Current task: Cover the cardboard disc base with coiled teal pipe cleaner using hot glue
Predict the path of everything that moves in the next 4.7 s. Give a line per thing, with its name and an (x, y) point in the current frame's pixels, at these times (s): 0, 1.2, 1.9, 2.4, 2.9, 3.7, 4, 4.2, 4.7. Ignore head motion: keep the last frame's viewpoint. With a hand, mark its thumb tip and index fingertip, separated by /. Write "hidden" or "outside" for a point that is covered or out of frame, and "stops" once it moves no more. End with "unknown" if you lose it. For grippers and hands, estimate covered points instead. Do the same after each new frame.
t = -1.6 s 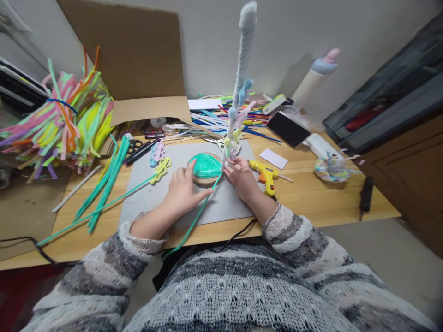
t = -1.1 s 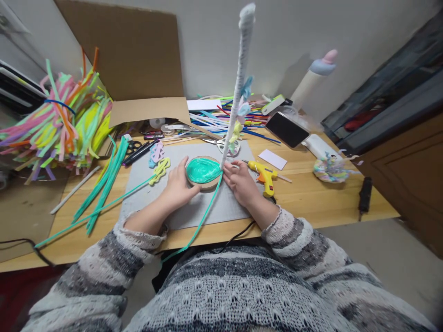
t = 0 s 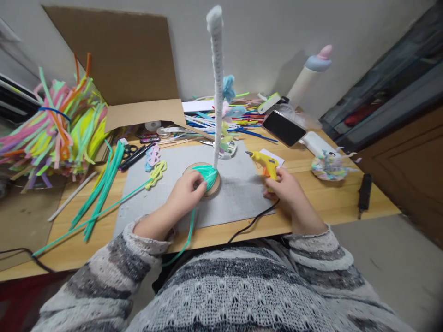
yellow hot glue gun: (267, 164) (244, 171) (243, 173) (243, 176) (242, 183) (237, 193) (234, 195) (233, 198) (235, 194)
teal pipe cleaner with coiled end: (192, 224) (184, 227) stops
right hand: (262, 182)/(267, 178) (239, 175)/(240, 186) (238, 177)/(238, 182) (238, 182)/(238, 187) (236, 189)/(234, 188) (230, 200)/(228, 199) (228, 203)/(228, 202) stops

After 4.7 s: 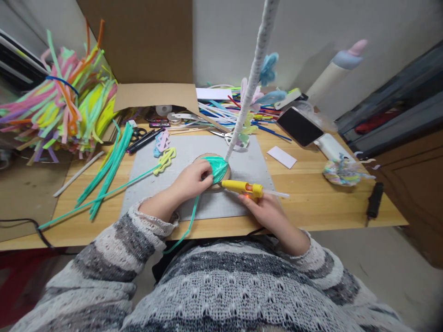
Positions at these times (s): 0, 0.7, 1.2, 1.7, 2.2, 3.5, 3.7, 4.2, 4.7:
yellow hot glue gun: (246, 188) (261, 175) (268, 167) (273, 169) stops
teal pipe cleaner with coiled end: (194, 214) (194, 214) (198, 221) (202, 225) (203, 221) (193, 221) (189, 225) (186, 230) (182, 234)
left hand: (211, 177)/(209, 180) (214, 179)/(211, 182) (225, 188)/(220, 191) (231, 194)/(226, 194) (226, 190)/(225, 191) (216, 188)/(214, 191) (214, 190)/(215, 190) (215, 191)/(220, 188) (210, 193)/(214, 190)
right hand: (239, 196)/(236, 197) (255, 182)/(255, 189) (266, 165)/(273, 176) (237, 171)/(226, 165) (240, 170)/(226, 165) (230, 168)/(227, 168) stops

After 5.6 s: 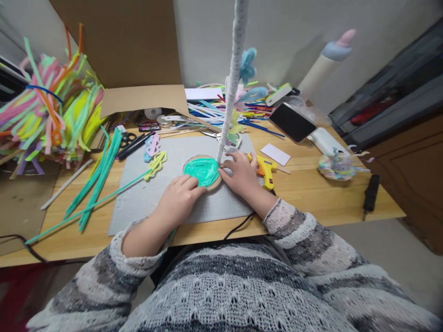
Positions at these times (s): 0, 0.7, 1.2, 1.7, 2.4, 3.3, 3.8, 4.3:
teal pipe cleaner with coiled end: (173, 234) (171, 228) (177, 216) stops
left hand: (201, 192)/(204, 190) (196, 190)/(200, 192) (210, 184)/(207, 178) (210, 186)/(213, 182) (213, 187)/(213, 189) stops
right hand: (219, 169)/(220, 170) (215, 174)/(219, 170) (216, 174)/(219, 170) (227, 171)/(219, 170) (228, 173)/(218, 169) (231, 176)/(227, 162) (229, 182)/(222, 170) (232, 178)/(223, 171)

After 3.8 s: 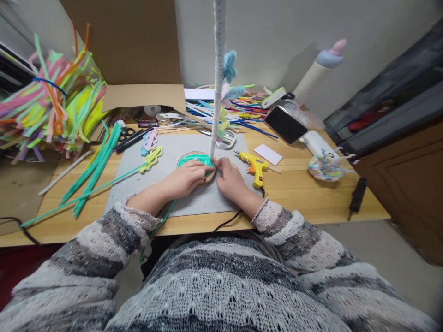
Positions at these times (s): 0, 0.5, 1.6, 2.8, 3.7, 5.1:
teal pipe cleaner with coiled end: (170, 207) (170, 207) (170, 209) (170, 208) (172, 207) (180, 214)
left hand: (205, 179)/(203, 186) (205, 179)/(203, 185) (205, 179)/(208, 173) (204, 180)/(208, 174) (206, 181)/(208, 173) (201, 189)/(192, 156)
right hand: (221, 178)/(214, 166) (224, 175)/(215, 167) (221, 180)/(215, 175) (219, 178)/(212, 171) (215, 189)/(208, 187) (218, 173)/(223, 159)

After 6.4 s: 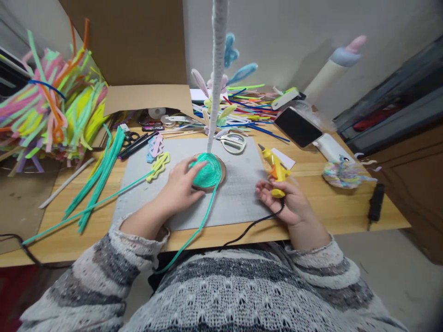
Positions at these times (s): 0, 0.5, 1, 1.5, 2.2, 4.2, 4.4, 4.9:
yellow hot glue gun: (275, 169) (252, 163) (281, 170) (275, 175) (259, 179) (253, 188) (251, 190) (245, 194)
teal pipe cleaner with coiled end: (204, 223) (204, 223) (220, 226) (226, 217) (212, 208) (202, 215) (200, 216) (194, 214)
left hand: (203, 192)/(207, 166) (205, 195)/(196, 158) (224, 190)/(229, 186) (225, 180)/(225, 181) (227, 167)/(228, 170) (226, 166)/(227, 175) (227, 167)/(227, 175) (225, 170)/(227, 175)
right hand: (270, 185)/(272, 180) (245, 179)/(240, 168) (267, 182)/(269, 179) (260, 188)/(261, 185) (252, 189)/(249, 186) (245, 194)/(240, 191) (243, 196)/(239, 192) (237, 199)/(232, 195)

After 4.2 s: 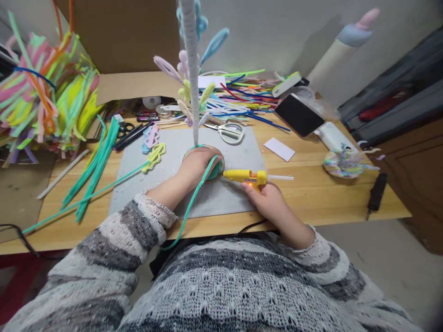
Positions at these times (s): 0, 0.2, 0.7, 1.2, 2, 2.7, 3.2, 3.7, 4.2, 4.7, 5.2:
yellow hot glue gun: (248, 177) (246, 179) (239, 183) (231, 185) (214, 194) (263, 176) (271, 165) stops
teal pipe cleaner with coiled end: (191, 202) (190, 202) (185, 200) (184, 202) (183, 202) (185, 199) (216, 209) (214, 222) (221, 180) (221, 180) (218, 181)
left hand: (222, 156)/(223, 165) (222, 156)/(223, 165) (220, 160)/(223, 165) (221, 161)/(224, 165) (221, 161)/(224, 163) (221, 164)/(222, 156) (223, 175)/(225, 171) (226, 196)/(228, 196) (225, 200)/(228, 204) (225, 201)/(228, 204) (219, 195)/(224, 196)
right hand: (241, 184)/(237, 182) (239, 186)/(235, 182) (232, 189)/(229, 185) (225, 191)/(223, 189) (214, 197)/(216, 195) (261, 175)/(257, 187) (239, 157)/(231, 159) (232, 163)/(217, 153) (228, 161)/(218, 153) (231, 167)/(218, 159) (226, 167)/(217, 161)

